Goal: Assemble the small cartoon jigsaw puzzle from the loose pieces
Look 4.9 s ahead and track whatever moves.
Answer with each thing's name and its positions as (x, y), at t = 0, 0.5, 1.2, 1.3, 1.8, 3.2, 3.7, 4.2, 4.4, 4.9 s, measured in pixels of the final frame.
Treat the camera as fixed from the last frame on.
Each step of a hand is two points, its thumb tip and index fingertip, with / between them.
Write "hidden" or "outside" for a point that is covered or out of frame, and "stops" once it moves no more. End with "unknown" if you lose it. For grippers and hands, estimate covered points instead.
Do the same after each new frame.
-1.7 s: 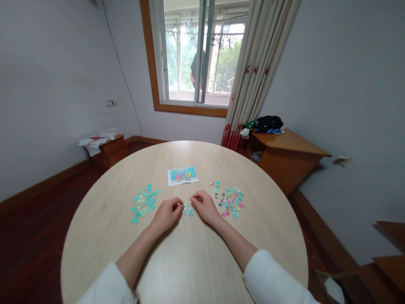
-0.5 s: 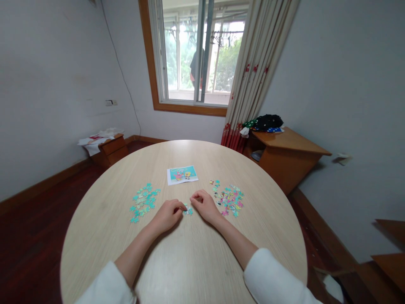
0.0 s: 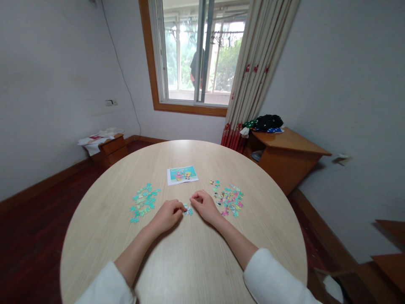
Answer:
multicolored puzzle piece with dark markings: hidden hidden hidden hidden hidden (227, 180) (198, 193) (187, 200) stops
left hand: (179, 211)/(187, 213) (180, 211)/(186, 214) (180, 210)/(187, 212) (179, 208)/(186, 210) (176, 204)/(182, 205) (176, 202)/(181, 202) (186, 201)/(190, 200) (187, 202)/(190, 199) (188, 204)/(188, 199) (187, 202)/(183, 197)
right hand: (192, 199)/(191, 201) (191, 201)/(191, 202) (218, 182)/(216, 184) (229, 181)/(227, 181) (232, 187)/(232, 187) (228, 178)/(225, 180) (199, 193)/(197, 193) (189, 205)/(184, 204) (190, 205)/(182, 204) (192, 202)/(187, 201)

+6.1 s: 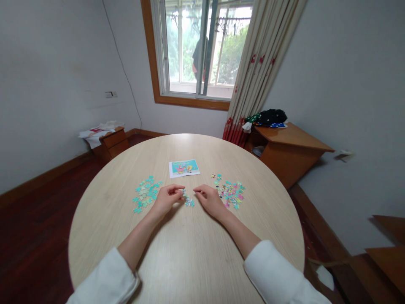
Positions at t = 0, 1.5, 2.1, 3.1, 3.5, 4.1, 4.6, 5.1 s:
multicolored puzzle piece with dark markings: (184, 193) (183, 193) (186, 194) (187, 195) (188, 196) (232, 179) stops
right hand: (196, 192)/(192, 192) (197, 193)/(193, 192) (197, 193)/(193, 193) (189, 201)/(187, 195) (190, 199)/(188, 194) (232, 176)/(233, 176) stops

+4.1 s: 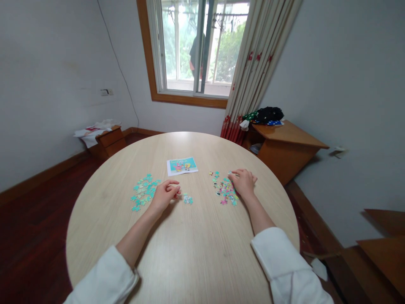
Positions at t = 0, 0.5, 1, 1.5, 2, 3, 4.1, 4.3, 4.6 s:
pink patterned puzzle piece: hidden hidden hidden hidden hidden (231, 194) (228, 191) (225, 189) (221, 183)
left hand: (182, 186)/(179, 184) (181, 186)/(179, 184) (181, 186)/(179, 184) (180, 186)/(178, 184) (178, 184)/(174, 187) (177, 187)/(173, 190) stops
right hand: (230, 173)/(231, 173) (230, 175)/(231, 175) (231, 174)/(231, 174) (233, 175)/(232, 174) (227, 178)/(225, 179) (232, 199)/(231, 198) (227, 199)/(228, 196) (226, 197)/(226, 194) (220, 184)/(220, 184)

